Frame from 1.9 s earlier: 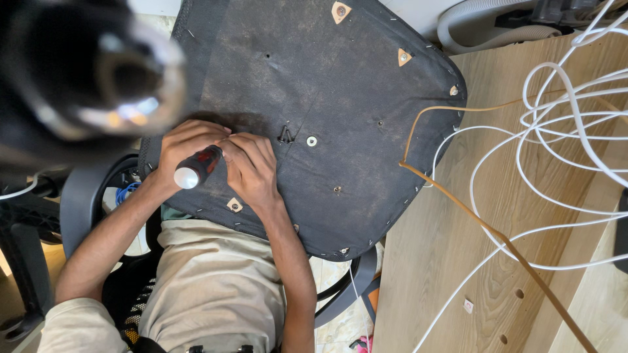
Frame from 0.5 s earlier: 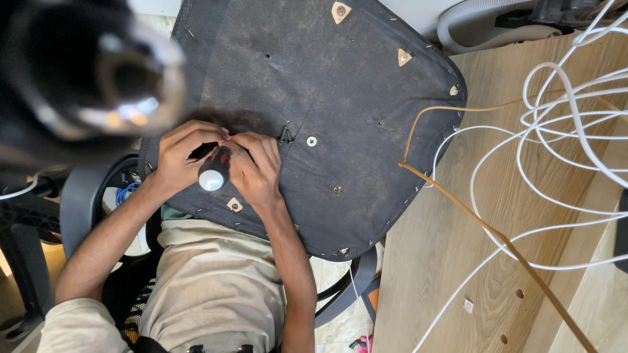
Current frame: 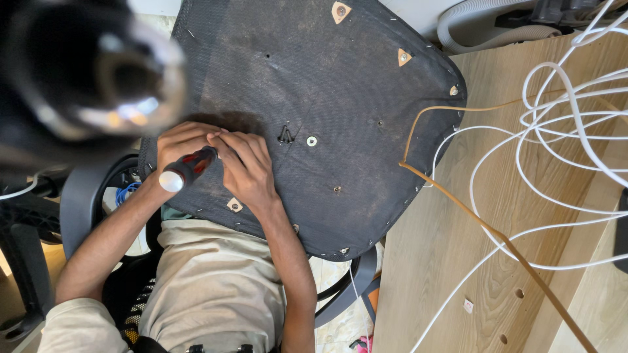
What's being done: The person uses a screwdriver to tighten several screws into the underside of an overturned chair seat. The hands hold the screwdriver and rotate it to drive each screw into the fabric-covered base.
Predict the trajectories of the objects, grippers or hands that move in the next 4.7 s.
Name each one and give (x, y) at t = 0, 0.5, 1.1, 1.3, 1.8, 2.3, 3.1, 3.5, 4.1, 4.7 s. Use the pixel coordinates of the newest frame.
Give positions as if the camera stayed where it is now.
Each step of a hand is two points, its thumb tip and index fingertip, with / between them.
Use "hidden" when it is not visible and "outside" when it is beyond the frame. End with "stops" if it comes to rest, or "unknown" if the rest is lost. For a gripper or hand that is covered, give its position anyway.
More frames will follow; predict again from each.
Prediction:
red and black screwdriver: (189, 169) (210, 166) (194, 175) (197, 172) (196, 169) (202, 172) (192, 172) (203, 176) (202, 173) (216, 166)
right hand: (221, 148)/(212, 137) (230, 147)/(224, 141) (222, 148)/(214, 140) (225, 149)/(217, 142) (220, 148)/(220, 142) (225, 147)/(222, 144) (221, 151)/(215, 144) (224, 150)/(222, 146) (225, 151)/(218, 141) (230, 148)/(225, 142)

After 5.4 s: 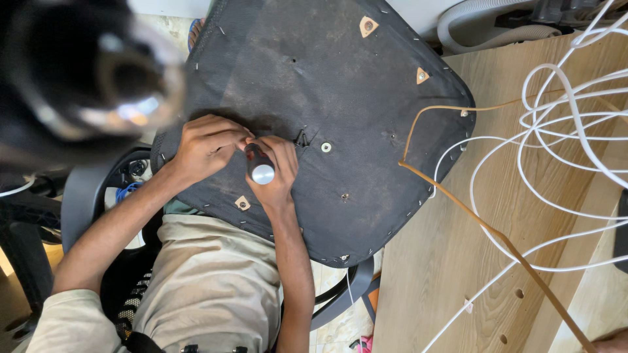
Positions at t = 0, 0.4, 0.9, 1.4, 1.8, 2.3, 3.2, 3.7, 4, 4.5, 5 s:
red and black screwdriver: (258, 163) (280, 150) (284, 159) (269, 150) (264, 157) (257, 156) (269, 159) (250, 144) (259, 144) (267, 136) (388, 143)
black fabric chair seat: (318, 124) (326, 129) (327, 133) (321, 128) (321, 128) (321, 128) (321, 128) (321, 128) (321, 128) (321, 128) (315, 126)
left hand: (236, 140)/(244, 140) (246, 140)/(262, 135) (265, 141)/(264, 131) (255, 134)/(257, 130) (253, 136)/(257, 132) (248, 134)/(255, 131) (245, 137)/(260, 135) (250, 135)/(255, 130) (243, 138)/(251, 133) (256, 136)/(257, 131) (296, 167)/(308, 142)
right hand: (245, 146)/(250, 141) (264, 141)/(266, 137) (268, 140)/(273, 139) (254, 137)/(265, 135) (256, 140)/(261, 137) (254, 139)/(260, 138) (256, 143)/(268, 138) (254, 137)/(257, 129) (258, 137)/(252, 127) (258, 133)/(257, 126) (340, 139)/(340, 133)

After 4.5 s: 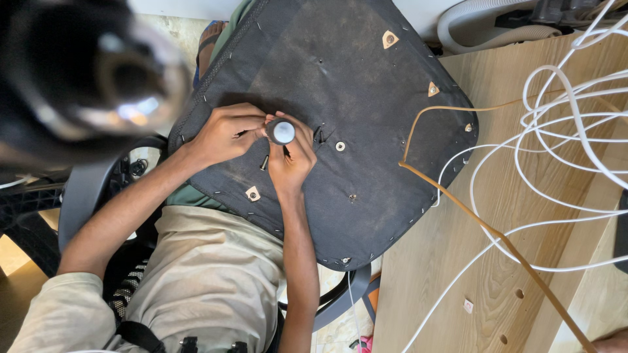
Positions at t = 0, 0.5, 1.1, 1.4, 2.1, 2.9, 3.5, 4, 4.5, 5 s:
red and black screwdriver: (280, 130) (397, 140) (371, 96) (372, 102) (355, 96) (316, 81) (279, 78) (285, 78) (281, 88) (306, 91)
black fabric chair seat: (331, 122) (328, 121) (323, 118) (323, 118) (323, 118) (323, 118) (308, 112) (308, 114) (314, 116) (322, 122)
left hand: (267, 131)/(269, 126) (306, 162)/(319, 138) (312, 114)/(316, 111) (305, 57)/(312, 50) (295, 62)/(306, 50) (291, 63)/(297, 52) (254, 59)/(273, 47) (266, 66)/(269, 51) (274, 62)/(278, 51) (294, 68)/(300, 62)
right hand: (270, 128)/(271, 120) (351, 135)/(350, 130) (343, 101)/(343, 97) (336, 85)/(337, 80) (318, 72)/(318, 65) (300, 67)/(301, 59) (272, 64)/(276, 54) (272, 63)/(274, 53) (278, 68)/(284, 58) (299, 71)/(302, 59)

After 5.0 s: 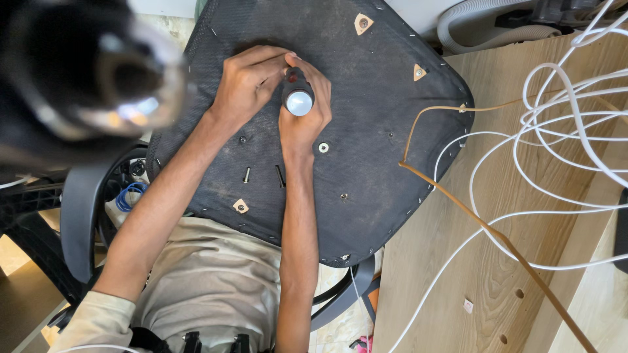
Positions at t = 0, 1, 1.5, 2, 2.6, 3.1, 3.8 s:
red and black screwdriver: (296, 91) (327, 77) (309, 77) (326, 80) (311, 58) (315, 76) (340, 106)
left hand: (284, 68)/(290, 61) (298, 70)/(307, 64) (289, 75)/(306, 66) (299, 79)/(305, 67) (291, 72)/(305, 65) (284, 74)/(302, 67) (298, 71)/(307, 57)
right hand: (289, 71)/(291, 59) (304, 73)/(309, 63) (308, 76)/(306, 66) (305, 71)/(311, 70) (305, 73)/(305, 66) (314, 75)/(307, 74) (314, 80)/(320, 70)

